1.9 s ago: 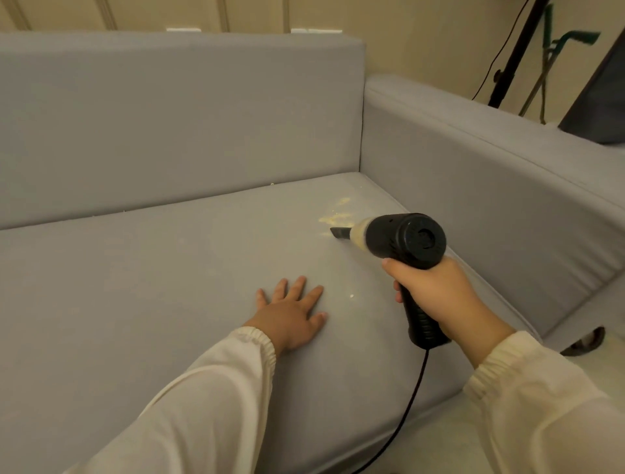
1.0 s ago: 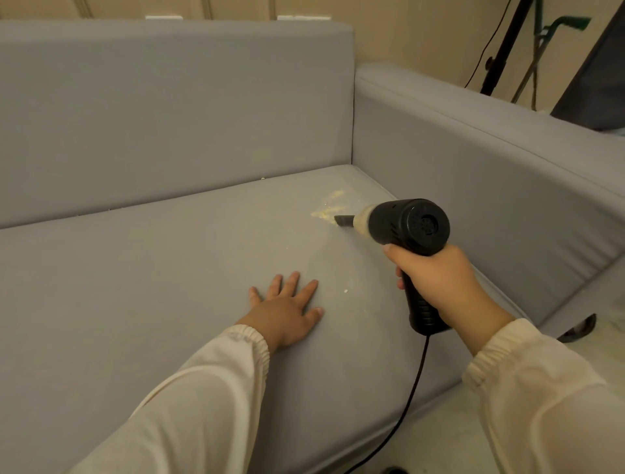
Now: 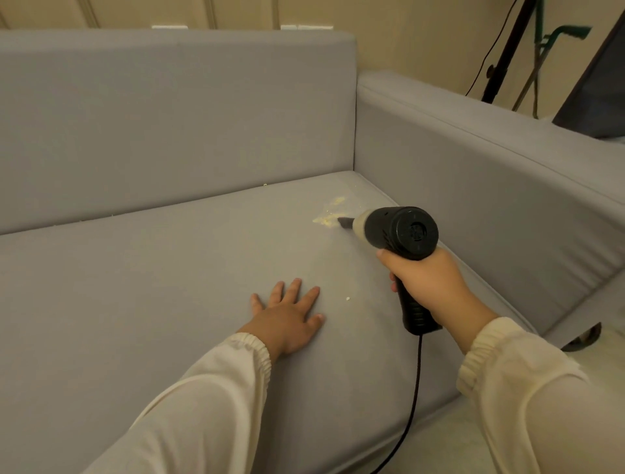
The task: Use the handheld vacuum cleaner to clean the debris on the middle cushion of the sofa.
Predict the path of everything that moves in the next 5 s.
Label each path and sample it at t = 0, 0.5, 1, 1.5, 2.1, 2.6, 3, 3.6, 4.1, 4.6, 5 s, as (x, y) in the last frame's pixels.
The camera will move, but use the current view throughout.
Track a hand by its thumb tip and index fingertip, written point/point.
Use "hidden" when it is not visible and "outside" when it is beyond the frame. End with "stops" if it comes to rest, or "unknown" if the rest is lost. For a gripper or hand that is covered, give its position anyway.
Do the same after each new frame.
black handheld vacuum cleaner: (398, 236) (394, 233) (404, 231) (387, 233) (386, 242) (377, 234) (396, 218) (394, 208) (396, 207) (379, 189) (369, 176)
right hand: (381, 254)/(388, 264) (378, 249)/(384, 256) (386, 250)/(392, 258) (367, 249)/(375, 258) (367, 259)/(375, 273) (360, 248)/(368, 261) (379, 234)/(384, 242) (376, 221)/(380, 227) (381, 225)/(386, 231) (360, 197)/(366, 205) (353, 189)/(360, 196)

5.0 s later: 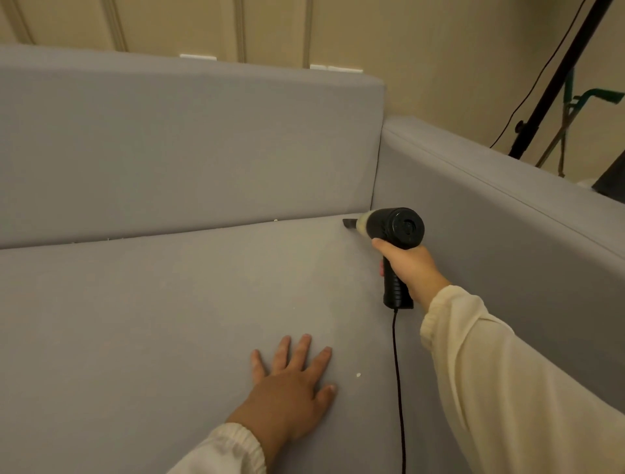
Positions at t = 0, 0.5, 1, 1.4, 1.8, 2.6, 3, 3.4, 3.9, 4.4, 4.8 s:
black handheld vacuum cleaner: (394, 232) (437, 275) (453, 299) (456, 309) (470, 318) (490, 358) outside outside outside outside (544, 379)
left hand: (333, 382)/(328, 343) (342, 386)/(335, 347) (342, 392)/(337, 353) (341, 393)/(337, 353) (340, 396)/(336, 355) (329, 423)/(322, 371) (334, 468)/(325, 404) outside/(320, 441) outside/(304, 446) outside/(308, 446) (330, 463)/(323, 400)
right hand: (374, 244)/(381, 252) (412, 291)/(419, 299) (428, 313)/(435, 321) (432, 327)/(436, 340) (445, 331)/(448, 343) (462, 383)/(466, 399) outside outside outside outside (501, 393)/(506, 401)

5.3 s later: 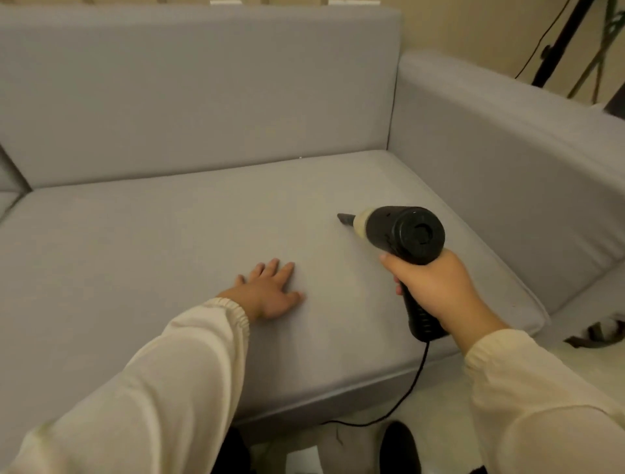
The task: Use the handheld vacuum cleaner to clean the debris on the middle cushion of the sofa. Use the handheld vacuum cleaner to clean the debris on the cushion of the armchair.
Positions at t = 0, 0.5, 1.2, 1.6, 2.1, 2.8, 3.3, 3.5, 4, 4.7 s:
black handheld vacuum cleaner: (402, 237) (357, 326) (242, 240) (138, 171) hidden hidden hidden hidden hidden hidden
left hand: (302, 291)/(290, 261) (284, 363)/(275, 316) (163, 333)/(159, 295) (38, 338)/(44, 303) unknown
right hand: (385, 260)/(392, 269) (334, 355)/(348, 375) (222, 274)/(241, 287) (122, 207)/(141, 224) unknown

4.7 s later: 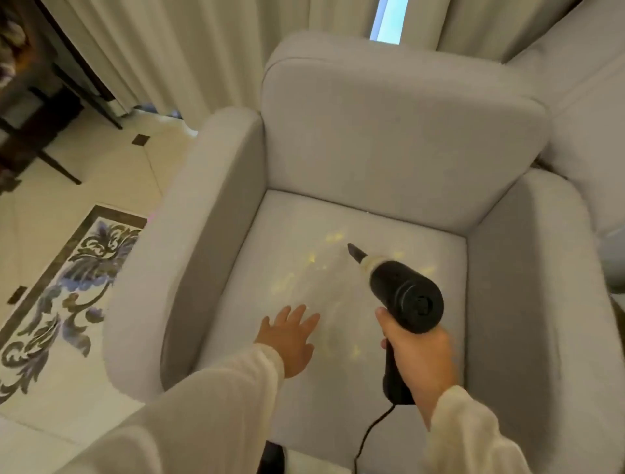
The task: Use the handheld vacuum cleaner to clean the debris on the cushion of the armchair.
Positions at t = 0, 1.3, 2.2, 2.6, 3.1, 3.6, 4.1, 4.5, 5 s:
black handheld vacuum cleaner: (402, 295) (358, 295) (334, 310) (377, 305) (365, 319) (353, 312) (345, 255) (351, 305) (348, 343)
left hand: (311, 341)/(316, 309) (303, 341)/(306, 304) (293, 342)/(302, 308) (295, 348)/(299, 310) (296, 352)/(299, 311) (291, 341)/(292, 301) (298, 345)/(289, 300) (298, 350)/(296, 306) (299, 365)/(286, 318)
right hand: (378, 315)/(388, 318) (341, 311)/(347, 315) (321, 331)/(329, 332) (361, 323)/(367, 328) (349, 338)/(354, 344) (339, 332)/(348, 332) (334, 272)/(339, 274) (338, 325)/(345, 327) (334, 367)/(341, 365)

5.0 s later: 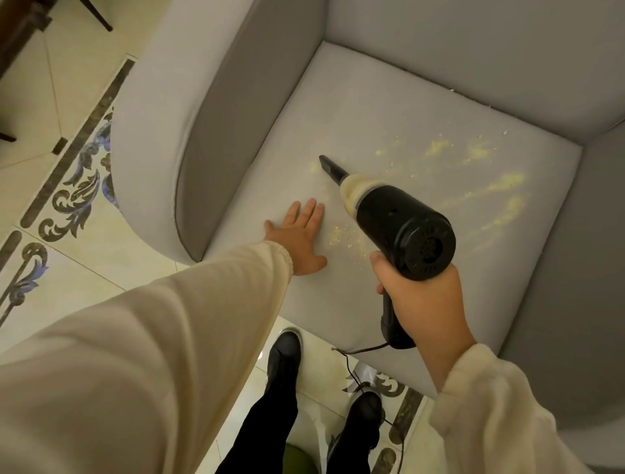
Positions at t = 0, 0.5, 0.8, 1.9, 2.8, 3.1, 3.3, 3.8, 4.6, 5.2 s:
black handheld vacuum cleaner: (400, 232) (422, 224) (407, 240) (424, 263) (404, 322) (416, 351) (417, 370) (433, 396) (447, 350) (445, 336)
left hand: (327, 258)/(320, 205) (327, 260)/(320, 206) (330, 261)/(321, 206) (337, 284)/(336, 231) (322, 317)/(327, 270) (323, 324)/(322, 278) (328, 327)/(323, 280) (343, 333)/(334, 287) (354, 324)/(351, 280) (350, 312)/(347, 269)
right hand: (375, 257)/(383, 257) (394, 247)/(403, 247) (380, 265)/(390, 264) (398, 289)/(407, 286) (380, 352)/(389, 352) (392, 381)/(408, 388) (393, 403)/(412, 402) (408, 428)/(428, 427) (425, 375)/(432, 376) (423, 364)/(436, 367)

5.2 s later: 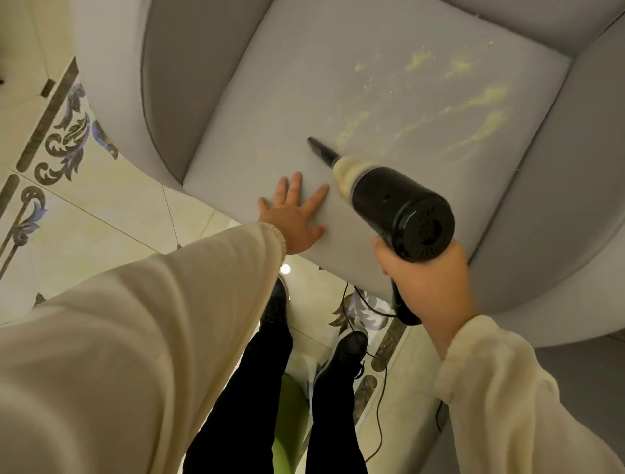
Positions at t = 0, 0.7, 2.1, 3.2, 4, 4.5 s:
black handheld vacuum cleaner: (398, 214) (418, 171) (404, 131) (486, 74) (426, 47) (476, 107)
left hand: (324, 225)/(323, 185) (334, 188)/(334, 149) (351, 150)/(341, 115) (384, 132)/(384, 98) (373, 124)/(367, 90) (340, 131)/(343, 92)
right hand: (376, 241)/(389, 243) (393, 196)/(405, 195) (376, 155)/(385, 160) (450, 94)/(455, 98) (397, 73)/(406, 76) (436, 129)/(447, 126)

